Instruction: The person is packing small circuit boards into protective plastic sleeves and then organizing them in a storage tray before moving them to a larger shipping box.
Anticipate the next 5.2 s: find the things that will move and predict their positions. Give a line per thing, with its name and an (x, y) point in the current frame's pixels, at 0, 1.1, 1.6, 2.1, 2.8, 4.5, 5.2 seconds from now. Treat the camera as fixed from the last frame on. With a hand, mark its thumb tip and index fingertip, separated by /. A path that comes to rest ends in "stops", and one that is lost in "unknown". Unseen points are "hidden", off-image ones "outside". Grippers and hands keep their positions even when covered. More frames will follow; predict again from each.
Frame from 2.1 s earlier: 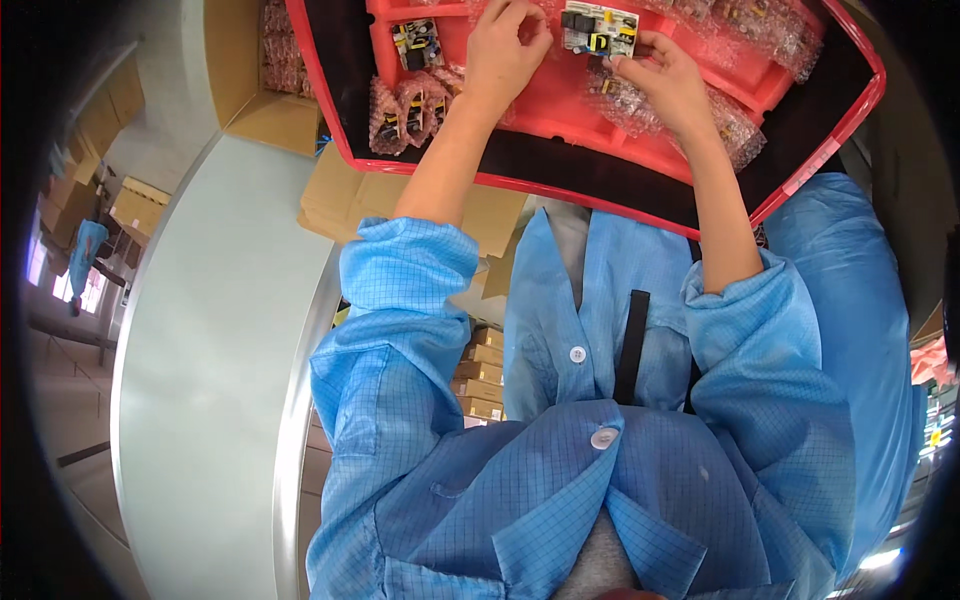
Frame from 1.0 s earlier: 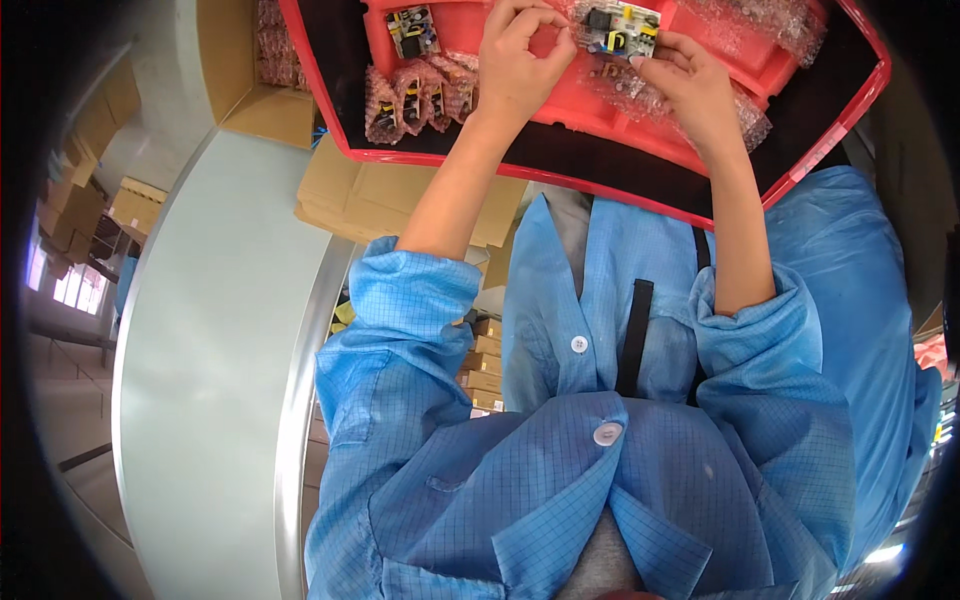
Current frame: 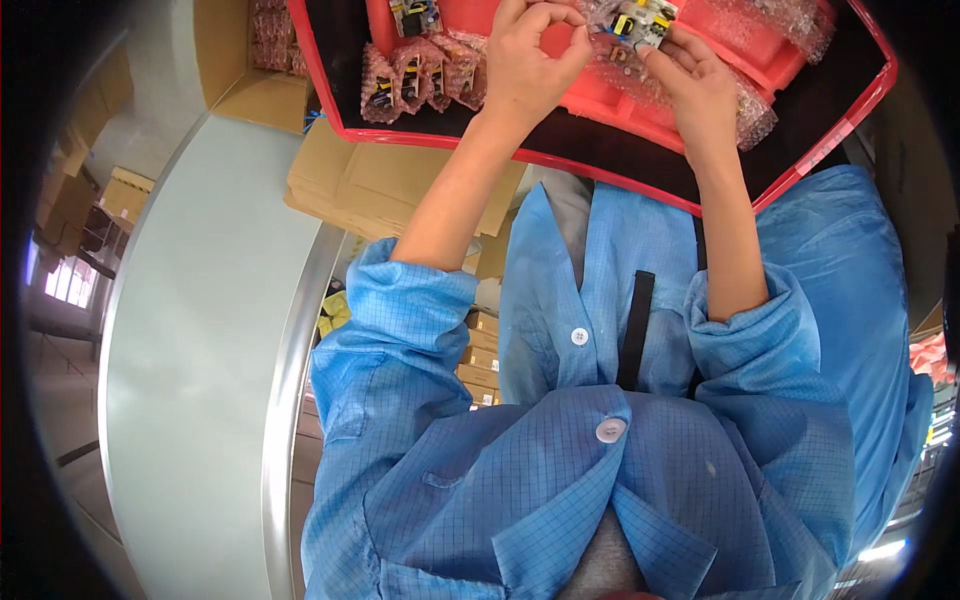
small circuit board: (631, 21) (585, 41) (583, 36) (589, 41) (576, 36) stops
small circuit board: (415, 13) (415, 13) (415, 13) (415, 13) (424, 2) (629, 61) outside
pink bubble-wrap sleeve: (591, 24) (574, 41) (580, 35) (589, 41) (576, 36) stops
left hand: (581, 31)/(574, 18) (577, 29)/(552, 10) (606, 48)/(549, 0) (589, 69)/(580, 53) (454, 15)/(396, 5) outside outside
right hand: (639, 48)/(648, 27) (599, 61)/(603, 38) (590, 69)/(606, 39) (621, 50)/(635, 34) outside (652, 82)/(653, 58) outside

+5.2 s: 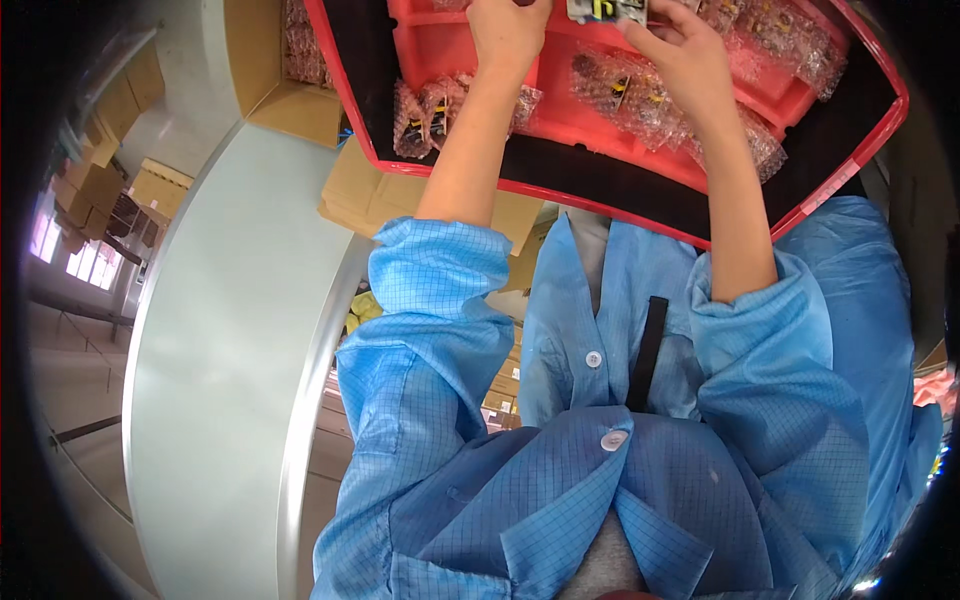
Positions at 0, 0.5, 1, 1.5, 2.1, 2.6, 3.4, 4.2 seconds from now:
small circuit board: (606, 9) (599, 13) (594, 28) (596, 40) hidden hidden (616, 50) hidden
left hand: outside outside outside outside/(525, 0) (548, 10)/(543, 8) (536, 13)/(531, 11) (547, 13)/(537, 18) (557, 31)/(548, 29)
right hand: (621, 25)/(625, 12) (607, 31)/(613, 17) (606, 44)/(614, 30) (614, 52)/(616, 36) (622, 24)/(623, 10) (604, 46)/(609, 30) (611, 56)/(619, 32) (608, 46)/(612, 28)

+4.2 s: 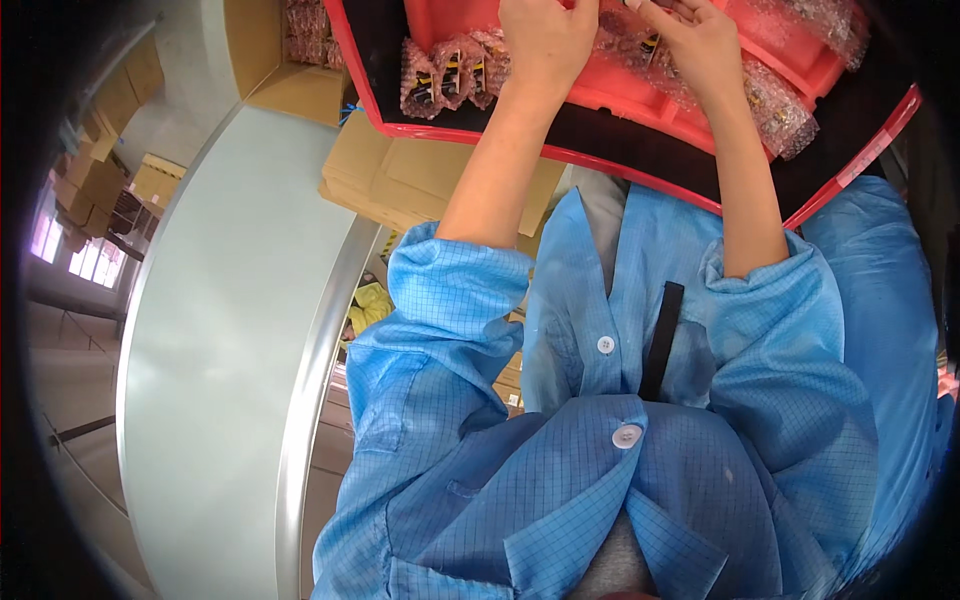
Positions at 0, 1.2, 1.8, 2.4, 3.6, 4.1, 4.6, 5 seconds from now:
small circuit board: hidden hidden hidden (716, 23) outside (639, 2) (627, 26) (616, 36)
pink bubble-wrap sleeve: hidden hidden hidden hidden hidden (593, 0) (594, 27) (593, 44)
left hand: outside (548, 14)/(541, 7) (511, 24)/(503, 20) outside outside outside (575, 7)/outside (583, 32)/(585, 16)
right hand: (635, 3)/outside (604, 27)/(609, 7) (620, 58)/(623, 42) (728, 49)/(733, 34) (676, 20)/(679, 5) (664, 16)/(667, 0) (653, 40)/(653, 27) (631, 61)/(633, 42)

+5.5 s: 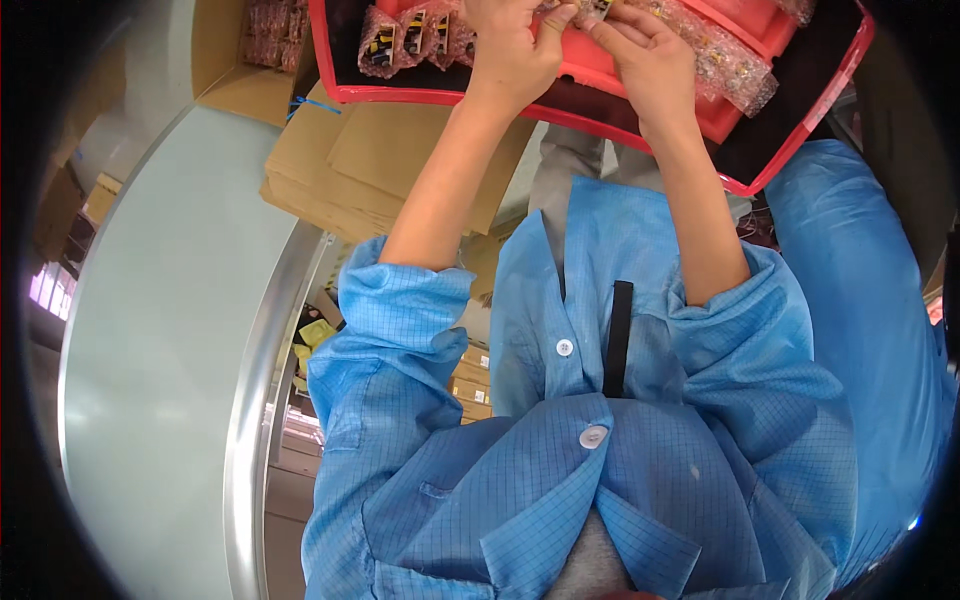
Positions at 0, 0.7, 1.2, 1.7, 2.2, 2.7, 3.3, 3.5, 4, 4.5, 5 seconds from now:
small circuit board: (585, 9) (535, 29) (523, 35) (553, 48) (557, 64) (570, 18) (564, 9) (573, 11) (579, 13) (581, 24) (625, 39)
pink bubble-wrap sleeve: (570, 9) (530, 33) (523, 38) (553, 51) (560, 70) (570, 21) (564, 9) (573, 11) (579, 13) (581, 24) (625, 39)
bunch of bubble-wrapped circuit boards: (678, 27) (678, 27) (678, 27) (678, 27) (678, 27) (678, 27) (678, 27) (659, 13) (677, 8) (685, 19) (723, 49)
left hand: outside (501, 10)/outside (488, 21)/(488, 8) (510, 34)/(511, 17) (529, 30)/(554, 22) (531, 0)/outside (537, 25)/outside (547, 24)/outside (571, 38)/outside (594, 53)/outside (633, 63)/(672, 16)
right hand: (592, 18)/(592, 3) (564, 40)/(567, 24) (551, 58)/(561, 34) (571, 75)/(578, 61) (621, 59)/(632, 44) (586, 16)/outside (640, 44)/(686, 31) (629, 42)/(682, 37) (620, 24)/(674, 20) (627, 42)/(675, 32) (650, 65)/(685, 89)

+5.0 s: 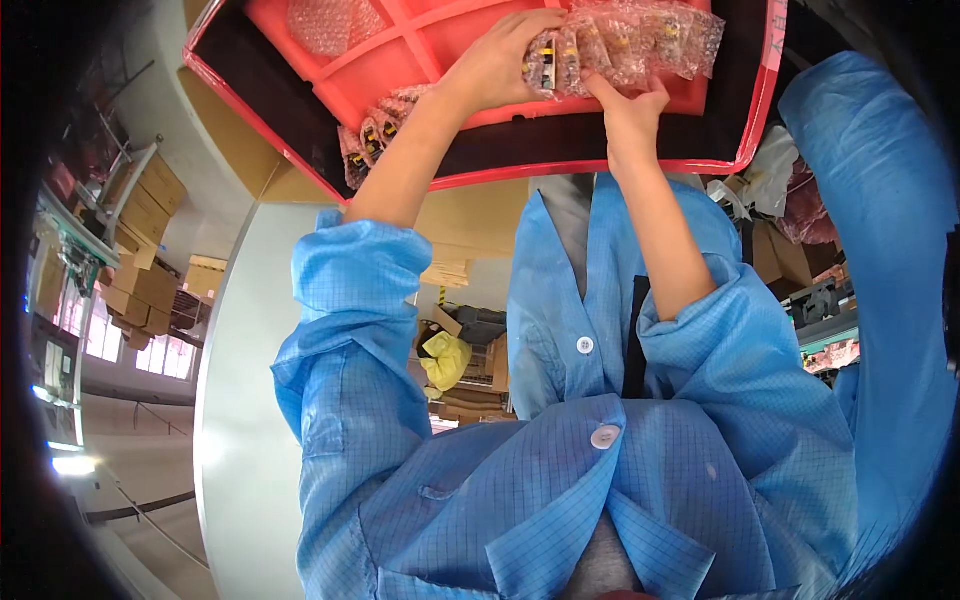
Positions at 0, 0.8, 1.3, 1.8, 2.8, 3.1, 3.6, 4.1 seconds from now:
small circuit board: (543, 63) (558, 17) (503, 149) (497, 516) (670, 506) (757, 463) (777, 454) hidden
pink bubble-wrap sleeve: (543, 63) (557, 23) (503, 149) (497, 516) (670, 506) (757, 463) (777, 454) hidden
bunch of bubble-wrapped circuit boards: (597, 52) (613, 40) (589, 223) outside (689, 564) (742, 518) (770, 514) hidden
left hand: (557, 87)/(564, 21) (558, 71)/(588, 20) (536, 213)/(554, 88) (528, 533)/(566, 504) (653, 470)/(706, 467) (726, 472)/(770, 446) (752, 464)/(798, 427) unknown
right hand: (581, 74)/(639, 70) (587, 61)/(634, 53) (601, 220)/(669, 90) (595, 521)/(626, 530) (673, 510)/(740, 497) (728, 465)/(770, 445) (760, 456)/(799, 433) unknown

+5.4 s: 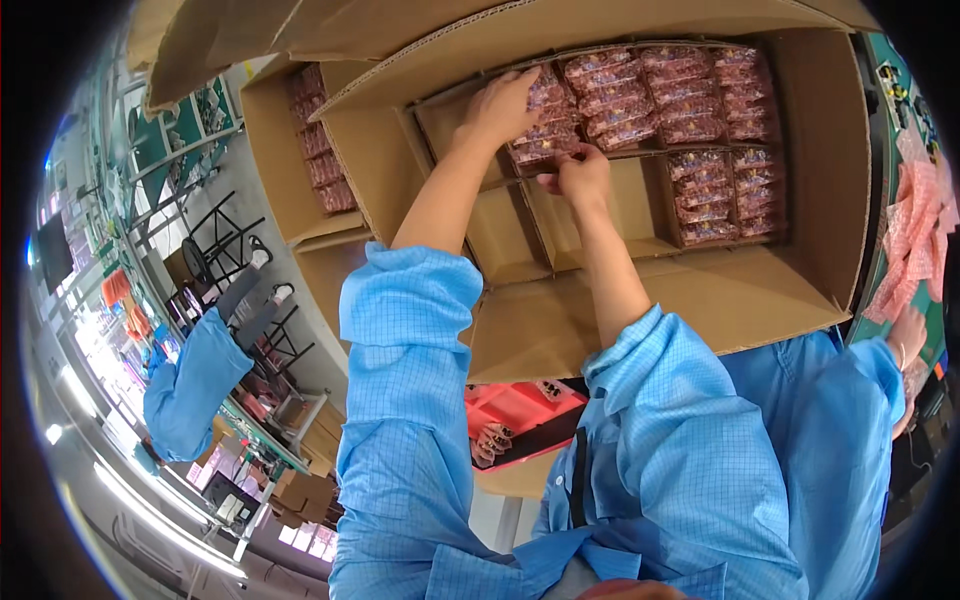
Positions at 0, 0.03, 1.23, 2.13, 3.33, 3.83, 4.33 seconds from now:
pair of bubble-wrapped circuit boards: hidden hidden (563, 374) (466, 410) (483, 421) (491, 578) (509, 574)
bunch of bubble-wrapped circuit boards: (477, 374) (477, 374) (477, 374) (471, 370) (479, 423) outside (532, 597)
left hand: (543, 112)/(537, 66) (538, 112)/(533, 67) (562, 372)/(544, 351) (488, 403)/(457, 390) (508, 432)/(493, 402) unknown
right hand: (557, 152)/(562, 148) (557, 156)/(563, 150) (564, 384)/(573, 356) (491, 370)/(502, 345) (504, 408)/(500, 378) (541, 571)/(522, 557) (556, 582)/(543, 563)

